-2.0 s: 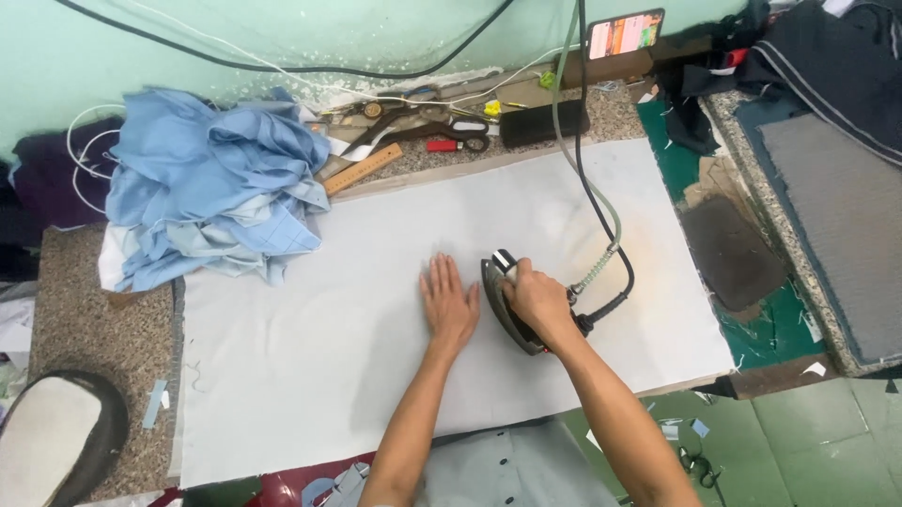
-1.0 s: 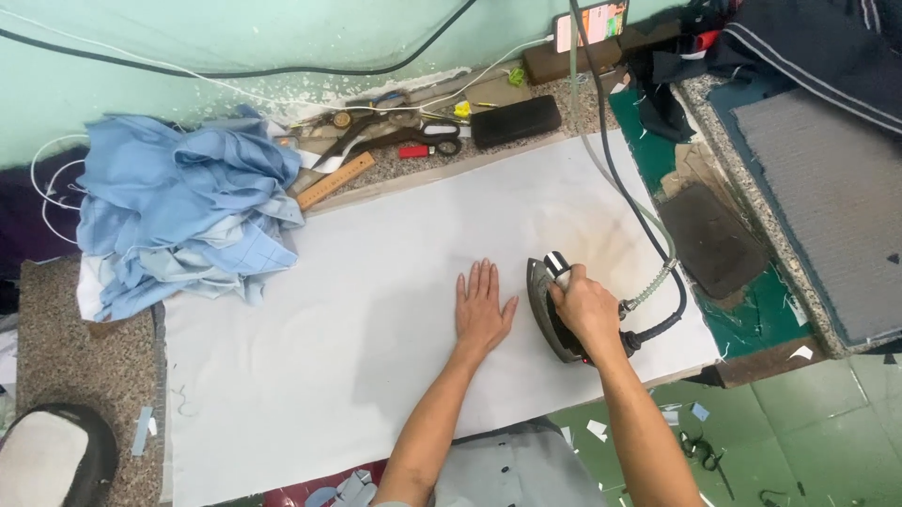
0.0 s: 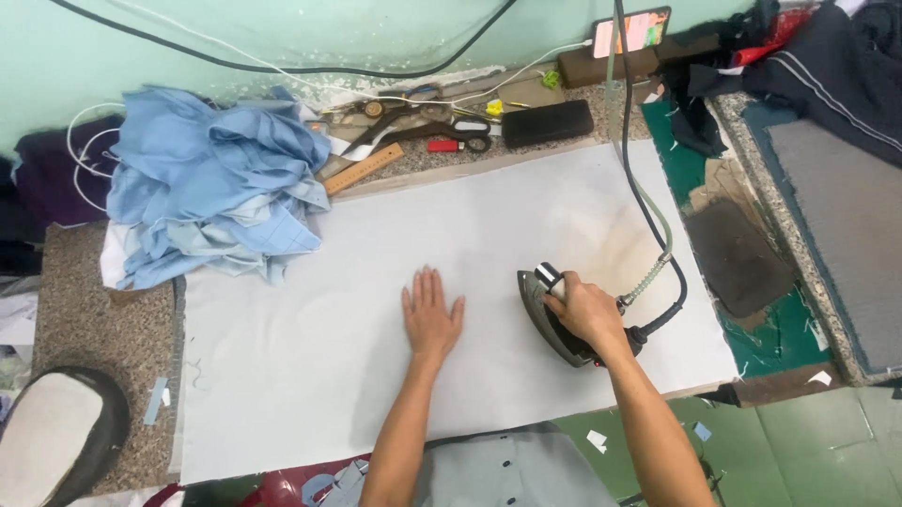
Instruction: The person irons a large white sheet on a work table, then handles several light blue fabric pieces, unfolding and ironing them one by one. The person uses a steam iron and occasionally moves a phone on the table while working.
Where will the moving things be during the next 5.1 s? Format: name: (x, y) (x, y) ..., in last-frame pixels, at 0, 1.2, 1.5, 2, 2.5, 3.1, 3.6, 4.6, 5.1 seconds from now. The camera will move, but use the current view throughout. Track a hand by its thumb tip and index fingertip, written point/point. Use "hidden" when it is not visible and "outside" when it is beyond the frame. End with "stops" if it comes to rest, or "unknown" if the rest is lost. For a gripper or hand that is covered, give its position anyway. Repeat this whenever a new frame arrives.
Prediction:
steam iron: (558, 318) (452, 308) (452, 308) (449, 293) (449, 291) (449, 291) (451, 291) (639, 319) (641, 306)
left hand: (461, 298)/(436, 274) (398, 304)/(391, 293) (404, 291)/(397, 290) (413, 300)/(400, 295) (416, 299)/(399, 295) (417, 308)/(394, 296) (313, 317)/(300, 310) (567, 297)/(538, 268) (510, 298)/(480, 277)
right hand: (549, 301)/(565, 284) (434, 298)/(447, 282) (435, 297)/(446, 281) (427, 282)/(443, 268) (431, 281)/(444, 267) (428, 280)/(443, 265) (433, 281)/(445, 266) (616, 295)/(635, 295) (622, 284)/(638, 284)

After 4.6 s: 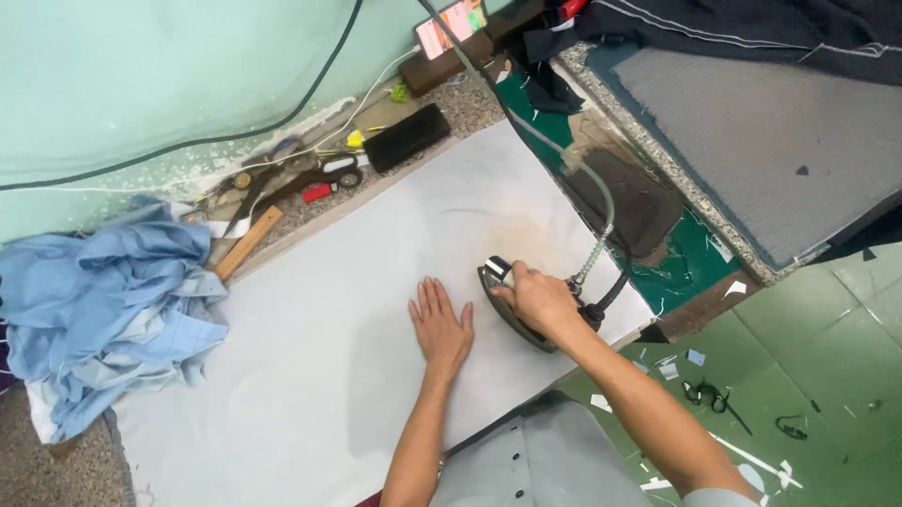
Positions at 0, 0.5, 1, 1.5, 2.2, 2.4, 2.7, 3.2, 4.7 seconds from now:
steam iron: (524, 306) (526, 292) (437, 330) (299, 419) (302, 405) (358, 372) (457, 326) (566, 260) (633, 194)
left hand: (467, 301)/(435, 281) (416, 321)/(385, 309) (296, 426)/(268, 434) outside (235, 477)/(190, 496) (283, 407)/(238, 407) (400, 325)/(365, 308) (444, 309)/(411, 292) (218, 476)/(189, 473)
right hand: (493, 291)/(517, 282) (497, 278)/(517, 270) (379, 349)/(397, 325) (211, 479)/(232, 445) (227, 436)/(243, 416) (297, 386)/(312, 371) (415, 317)/(431, 307) (544, 239)/(563, 227) (399, 342)/(405, 314)

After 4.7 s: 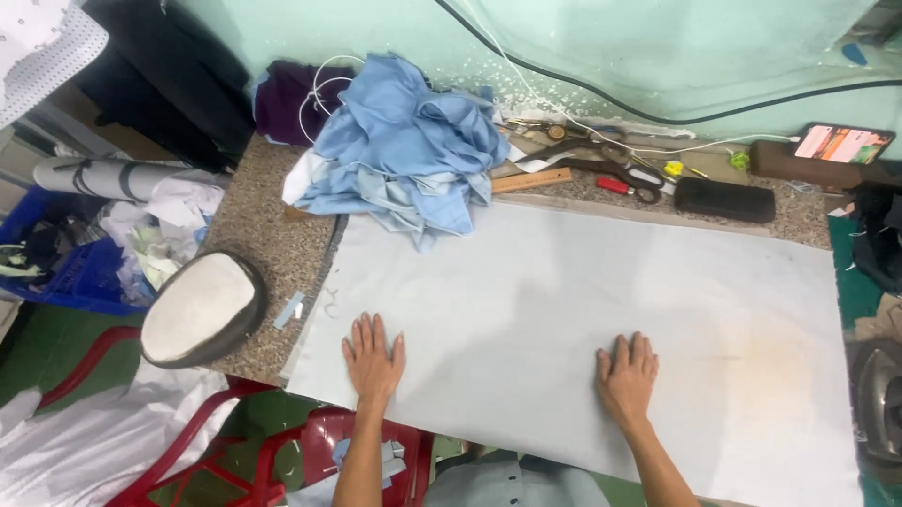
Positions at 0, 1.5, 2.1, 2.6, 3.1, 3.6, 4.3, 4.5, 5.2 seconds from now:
small blue checked fabric piece: hidden hidden (451, 215) (485, 306) (487, 298) (476, 290) (476, 290) (476, 290) (466, 288)
blue shirt sleeve: (409, 127) (429, 151) (652, 336) (675, 335) (803, 307) (543, 369) (562, 358) (354, 295) (292, 245)
pale blue patterned sleeve: hidden hidden (581, 282) (603, 293) (688, 278) (736, 350) (510, 367) (298, 374) (297, 307)
left hand: (402, 336)/(376, 314) (447, 260)/(430, 238) (438, 212)/(423, 209) (522, 363)/(523, 362) (561, 371)/(555, 345) (534, 388)/(548, 377) (510, 372)/(520, 360) (407, 348)/(397, 326) (503, 351)/(489, 324)
right hand: (601, 355)/(620, 338) (482, 225)/(479, 219) (681, 390)/(688, 384) (760, 361)/(762, 359) (744, 356)/(740, 355) (677, 396)/(727, 379) (571, 421)/(563, 385) (557, 358)/(555, 334) (527, 225)/(528, 217)

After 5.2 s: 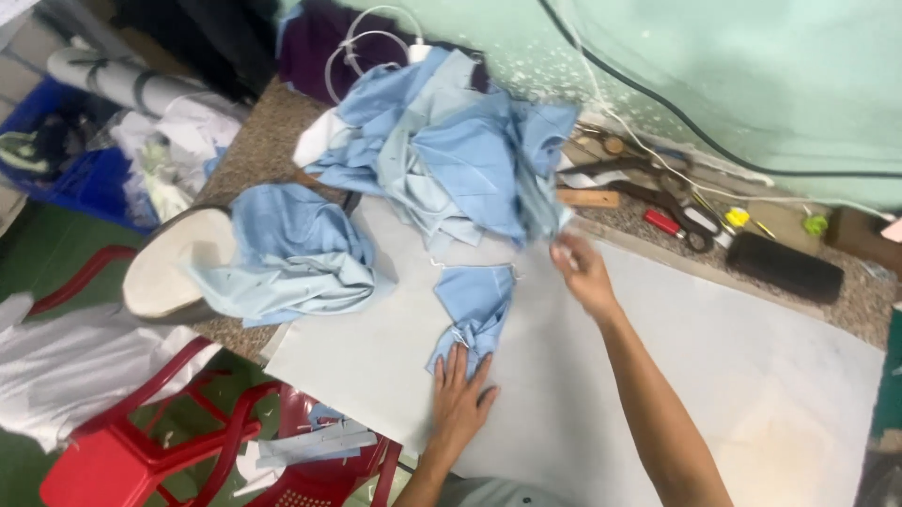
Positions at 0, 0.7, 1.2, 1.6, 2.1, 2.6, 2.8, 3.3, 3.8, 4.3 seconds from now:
small blue checked fabric piece: (472, 310) (510, 303) (529, 349) (578, 395) (582, 391) (585, 395) (607, 384) (653, 361) stops
pale blue patterned sleeve: (543, 208) (664, 394) (650, 371) (840, 464) (567, 432) (264, 260) (280, 268) stops
small blue checked fabric piece: (472, 166) (472, 166) (472, 166) (472, 166) (472, 166) (472, 166) (472, 166) (505, 231) (730, 453) (683, 375)
left hand: (497, 387)/(488, 354) (479, 328)/(491, 311) (471, 356)/(475, 339) (553, 435)/(561, 416) (457, 387)/(461, 363) (305, 296)/(288, 288) (397, 283)/(380, 269) (511, 308)/(504, 318) (552, 458)/(559, 454) (516, 299)/(511, 279)
right hand: (556, 257)/(558, 244) (659, 480)/(689, 464) (691, 447)/(696, 437) (729, 482)/(739, 466) (541, 482)/(525, 448) (547, 429)/(552, 395) (569, 400)/(579, 364) (602, 401)/(608, 382) (741, 454)/(756, 445) (614, 424)/(636, 405)

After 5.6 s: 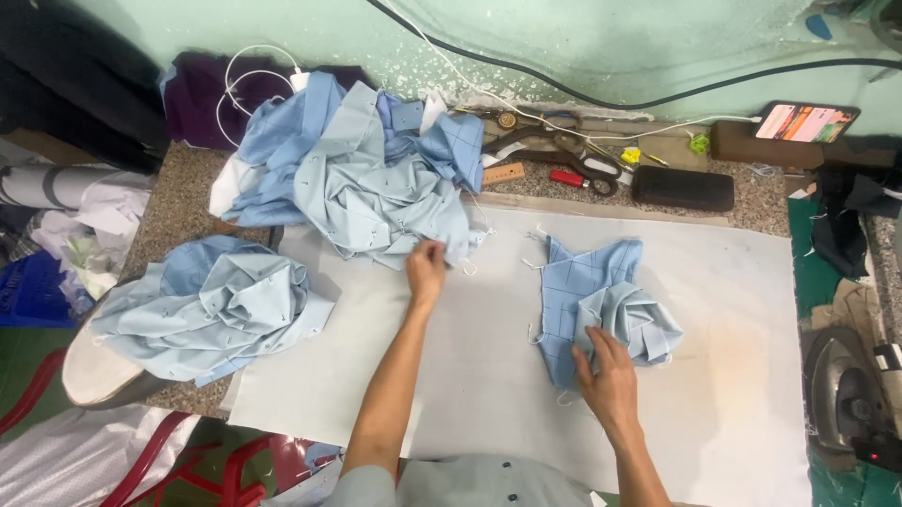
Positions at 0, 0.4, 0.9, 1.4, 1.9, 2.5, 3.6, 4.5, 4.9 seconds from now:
small pale blue patterned fabric piece: (444, 232) (545, 358) (576, 307) (587, 314) stops
large pale blue patterned shirt panel: (364, 183) (364, 183) (361, 191) (494, 310) (492, 416) (174, 305) (145, 298) stops
large blue checked shirt panel: (279, 148) (279, 148) (279, 148) (279, 148) (279, 148) (279, 148) (418, 388) (251, 316) (246, 313)
large blue checked shirt panel: (454, 148) (454, 148) (454, 148) (454, 148) (454, 148) (454, 148) (454, 148) (448, 156) (312, 362)
left hand: (441, 249)/(444, 251) (578, 456)/(588, 452) (426, 257)/(413, 239) (565, 459)/(570, 457) (522, 414)/(520, 372) (284, 310)/(273, 322) (465, 463)/(464, 457) (256, 362)/(255, 344) (321, 392)/(321, 393)
right hand: (577, 352)/(588, 329) (576, 357)/(570, 340) (607, 339)/(624, 319) (532, 363)/(532, 359) (510, 372)/(504, 374) (511, 343)/(515, 319) (444, 345)/(425, 358) (440, 171)/(460, 155) (397, 440)/(386, 424)

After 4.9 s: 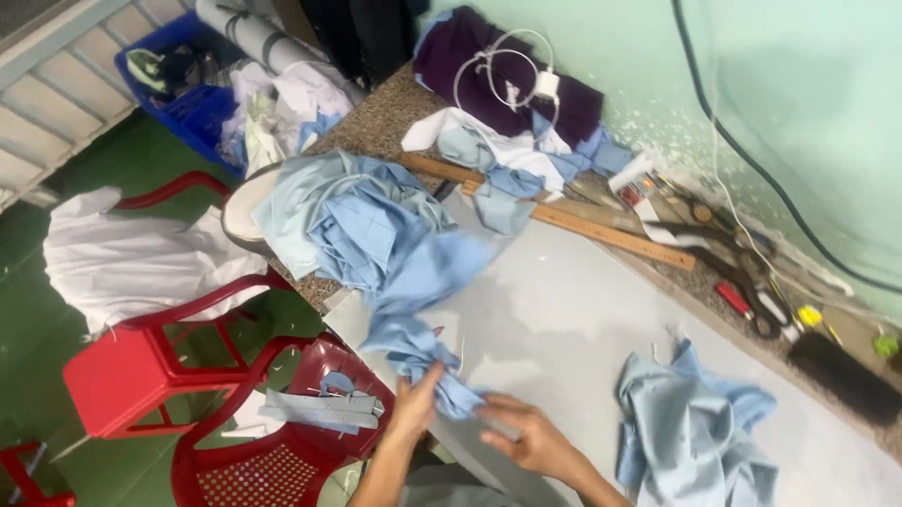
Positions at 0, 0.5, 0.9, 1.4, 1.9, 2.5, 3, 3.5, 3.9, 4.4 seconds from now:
small blue checked fabric piece: (733, 394) (733, 394) (729, 397) (574, 298) (534, 319) (526, 316) stops
small pale blue patterned fabric piece: (684, 437) (684, 437) (668, 429) (541, 323) (626, 399) (608, 396) stops
large blue checked shirt panel: (420, 317) (273, 216) (349, 239) stops
bunch of light blue fabric strips: (324, 408) (324, 408) (324, 408) (324, 408) (324, 408) (324, 408) (310, 411) (341, 389) (393, 335) (344, 461)
left hand: (440, 354)/(429, 352) (376, 224)/(358, 220) (440, 307)/(413, 277) (494, 348)/(473, 303) (527, 374)/(509, 314) outside (303, 466)/(290, 467) (281, 459)/(265, 455) (237, 504)/(213, 505) (334, 462)/(339, 439)
right hand: (484, 439)/(477, 417) (606, 468)/(624, 445) (700, 478)/outside (570, 322)/(578, 310) (707, 459)/(707, 460) (402, 464)/(394, 447) (352, 427)/(345, 413) (340, 401)/(346, 382) (391, 345)/(403, 341) outside/(383, 491)

